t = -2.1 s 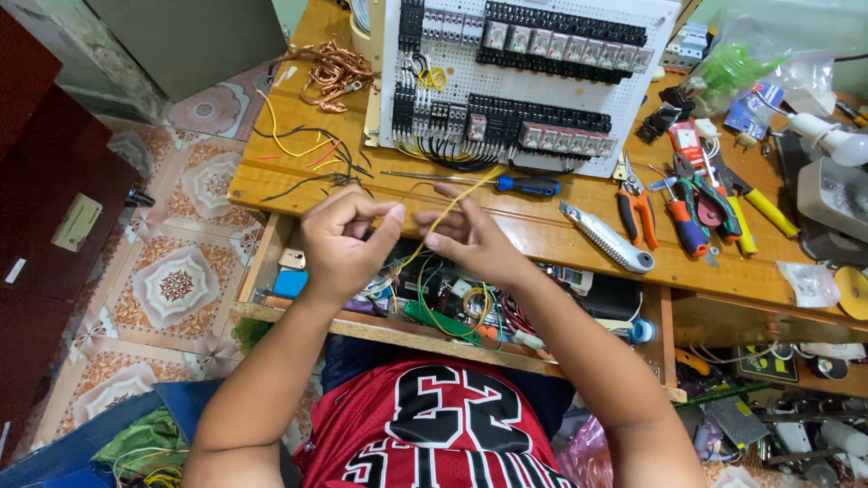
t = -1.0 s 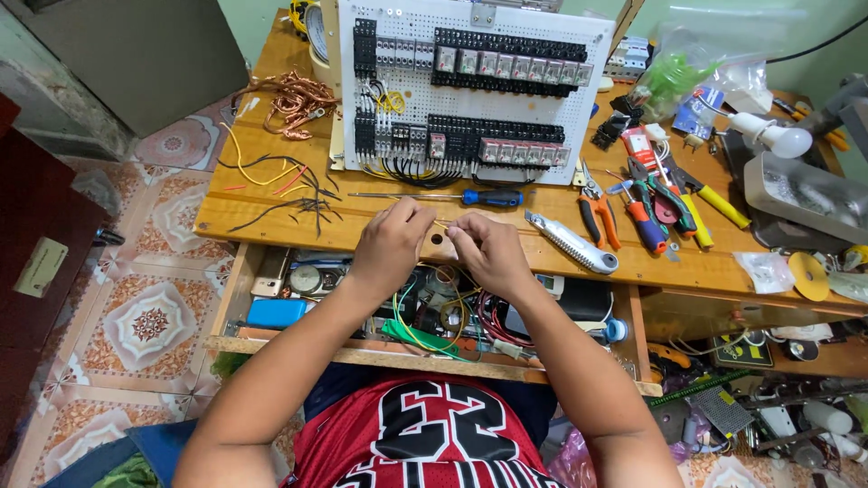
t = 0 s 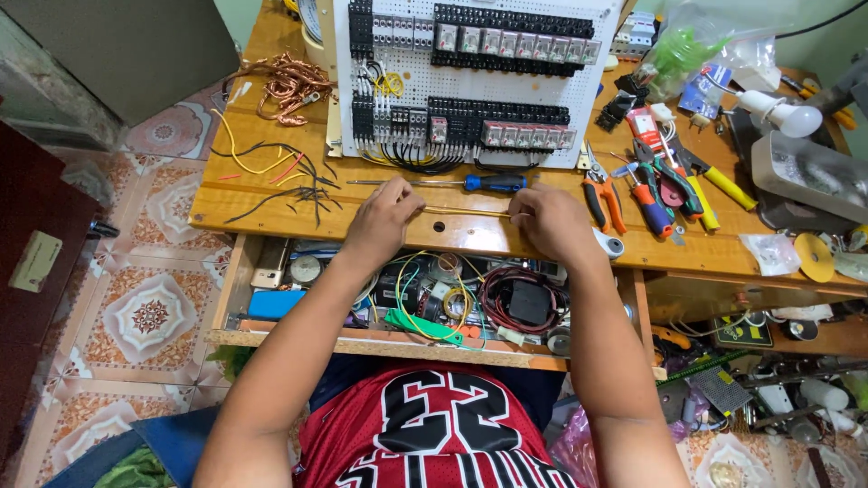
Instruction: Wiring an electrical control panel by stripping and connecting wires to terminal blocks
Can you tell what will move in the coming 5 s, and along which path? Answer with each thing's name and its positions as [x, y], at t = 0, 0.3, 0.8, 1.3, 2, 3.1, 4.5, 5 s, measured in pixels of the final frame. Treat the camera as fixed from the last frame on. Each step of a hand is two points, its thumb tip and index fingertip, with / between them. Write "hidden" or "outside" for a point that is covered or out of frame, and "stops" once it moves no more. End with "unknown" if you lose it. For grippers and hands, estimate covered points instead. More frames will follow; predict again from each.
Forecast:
long yellow wire: [477, 213] [477, 213] [481, 251] [481, 248] [457, 210] [479, 274] [490, 275] [493, 264]
silver utility knife: [605, 244] [605, 244] [533, 202] [526, 177] hidden [422, 198] hidden [414, 192]
left hand: [416, 206]/[418, 210] [411, 207]/[415, 210] [407, 202]/[411, 205] [407, 199]/[408, 203] [406, 202]/[410, 207] [407, 200]/[401, 207] stops
right hand: [514, 218]/[520, 217] [514, 222]/[510, 213] [536, 219]/[543, 196] [545, 188]/[540, 173] [475, 208]/[476, 202] [423, 213]/[423, 209] stops

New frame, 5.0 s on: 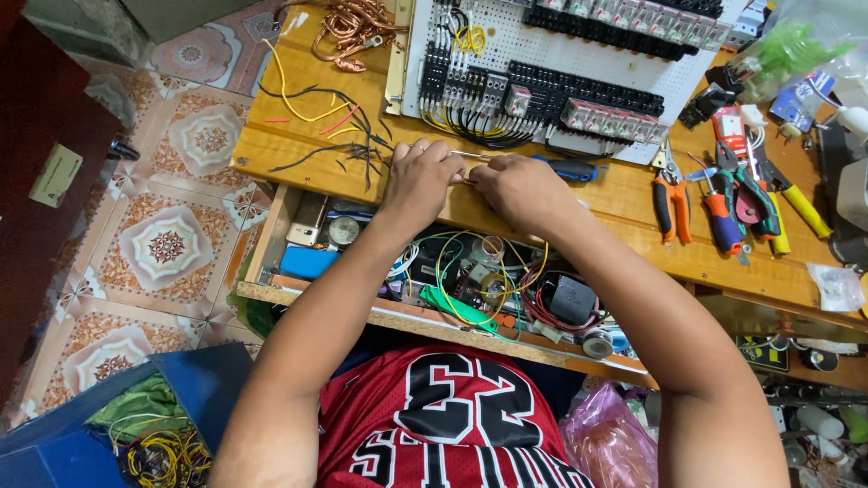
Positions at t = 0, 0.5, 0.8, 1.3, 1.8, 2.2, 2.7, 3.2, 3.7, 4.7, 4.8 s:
long yellow wire: [545, 258] [544, 259] [541, 261] [538, 268] [540, 266] [542, 259] [543, 253] [539, 263] [543, 248] [545, 233] [517, 254]
silver utility knife: [580, 205] [576, 203] [578, 205] [576, 212] [580, 210] [578, 207] [580, 200] [578, 206] [503, 186] [671, 214] [671, 214]
left hand: [462, 172]/[453, 177] [462, 171]/[456, 176] [463, 169]/[458, 173] [459, 169]/[455, 173] [456, 167]/[453, 172] [459, 167]/[455, 172] [459, 167]/[453, 174] [456, 165]/[454, 173] [463, 173]/[460, 175] [489, 183]/[477, 179] [496, 185]/[485, 180]
right hand: [478, 189]/[483, 183] [476, 191]/[480, 187] [473, 191]/[475, 186] [478, 199]/[479, 185] [479, 193]/[482, 187] [477, 188]/[481, 185] [474, 187]/[481, 184] [470, 195]/[480, 192] [489, 191]/[489, 176] [554, 249]/[549, 200] [537, 266]/[539, 208]

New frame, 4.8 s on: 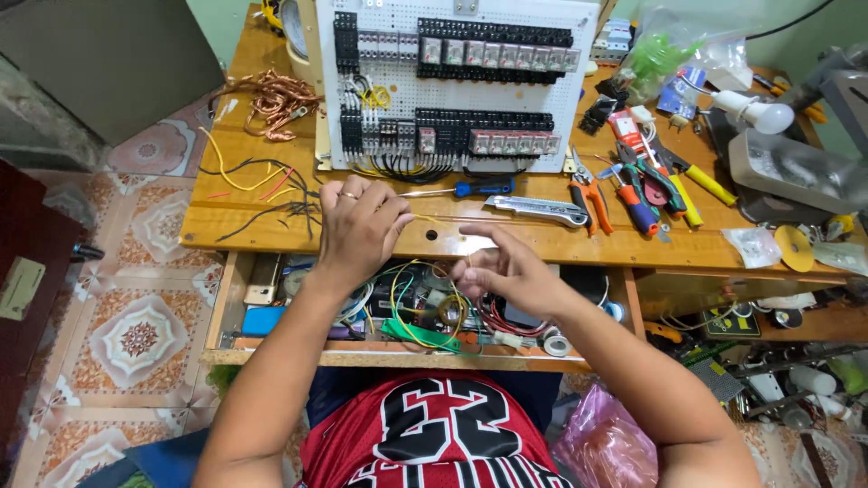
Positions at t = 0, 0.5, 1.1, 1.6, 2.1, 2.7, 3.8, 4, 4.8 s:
long yellow wire: [445, 271] [486, 206] [475, 220] [474, 222] [446, 218] [408, 219] stops
silver utility knife: [537, 209] [537, 209] [517, 205] [631, 217] [483, 234] [425, 219] [407, 220] stops
left hand: [413, 213]/[404, 212] [421, 221]/[415, 220] [401, 217]/[397, 216] [392, 214]/[390, 213] [398, 218]/[392, 217] [398, 218]/[393, 218] [385, 215]/[384, 218] stops
right hand: [465, 279]/[455, 226] [560, 190]/[557, 170] [525, 217]/[525, 187] [651, 227]/[632, 208] [486, 253]/[478, 216] [433, 230]/[434, 219] [421, 229]/[427, 220] [424, 228]/[426, 220] [424, 228]/[429, 214]

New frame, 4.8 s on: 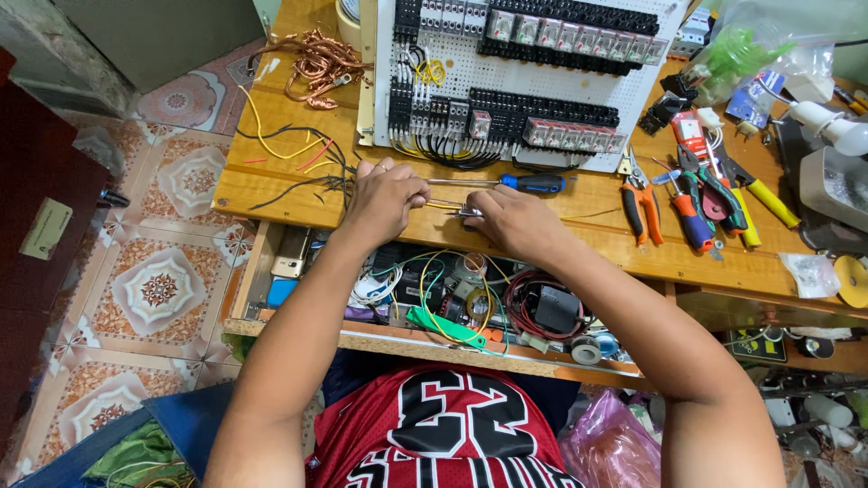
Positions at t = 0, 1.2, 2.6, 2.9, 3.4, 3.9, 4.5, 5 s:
silver utility knife: [471, 213] [539, 212] stops
right hand: [468, 219]/[475, 205] [449, 210]/[444, 201] [445, 219]/[438, 205] [447, 213]/[442, 201] [446, 217]/[437, 203] [447, 215]/[436, 202] [453, 217]/[432, 199] [454, 217]/[439, 203]

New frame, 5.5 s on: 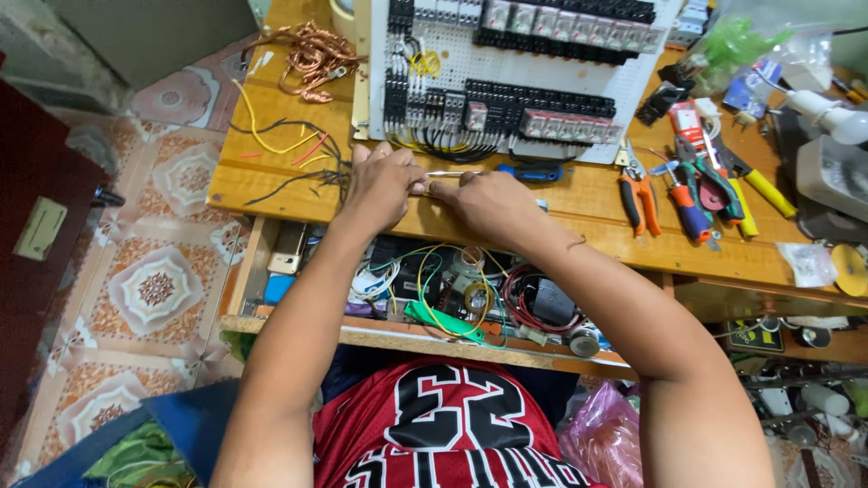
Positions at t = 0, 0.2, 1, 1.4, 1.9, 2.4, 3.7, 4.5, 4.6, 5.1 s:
long yellow wire: [426, 192] [426, 193] [428, 195] [430, 195] [495, 208] [504, 200] [484, 255] [501, 263] [507, 262] [497, 258]
silver utility knife: [540, 205] [542, 208] [541, 207] [564, 193] [597, 174] [635, 164] [637, 263] stops
short strip of yellow insulation: hidden hidden hidden hidden hidden hidden hidden [519, 221] [521, 219] [582, 153]
left hand: [422, 182]/[416, 190] [421, 183]/[415, 191] [421, 183]/[417, 192] [404, 180]/[402, 186] [423, 189]/[417, 187] [428, 195]/[421, 191] [488, 214]/[486, 216] [484, 265]/[482, 267] [487, 271]/[485, 274] [464, 242]/[468, 234]
right hand: [452, 204]/[436, 194] [454, 208]/[436, 191] [458, 206]/[443, 195] [461, 206]/[450, 191] [570, 182]/[573, 151] [588, 167]/[596, 140] [490, 221]/[478, 195] [524, 208]/[534, 207] [527, 203]/[535, 202] [586, 165]/[584, 163]

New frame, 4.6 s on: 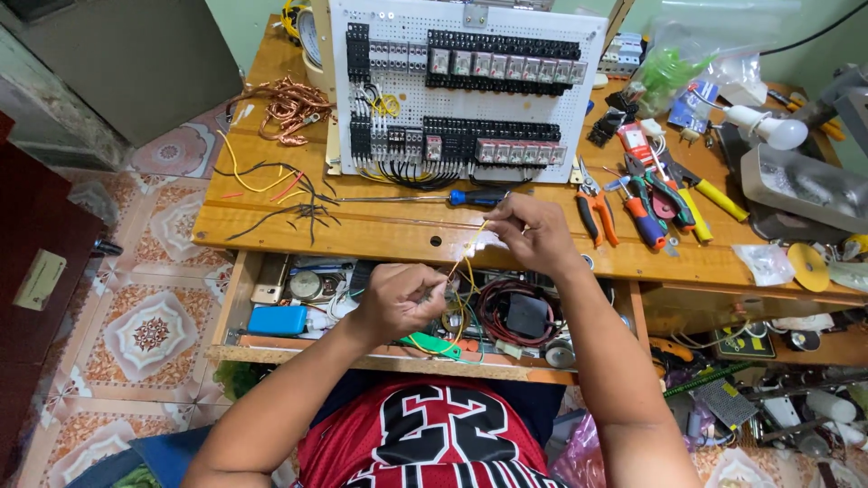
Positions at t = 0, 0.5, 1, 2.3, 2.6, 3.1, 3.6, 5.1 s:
long yellow wire: [468, 275] [451, 269] [431, 273] [418, 260] [433, 274] [450, 229] [477, 214] [477, 235]
silver utility knife: [583, 262] [583, 262] [583, 262] [583, 262] [583, 262] [583, 262] [583, 262] [511, 241]
short strip of yellow insulation: [477, 235] [523, 171] [317, 145] [293, 166] stops
left hand: [447, 284]/[446, 288] [420, 257]/[423, 249] [424, 242]/[413, 240] [402, 258]/[400, 246] [433, 278]/[439, 267] [410, 229]/[408, 231] [404, 223]/[407, 221] [398, 218]/[399, 216]
right hand: [484, 221]/[492, 219] [530, 182]/[529, 181] [342, 165]/[336, 153] [444, 281]/[447, 274] [444, 282]/[446, 280] [491, 242]/[498, 243] [547, 211]/[552, 211] [545, 264]/[538, 236]

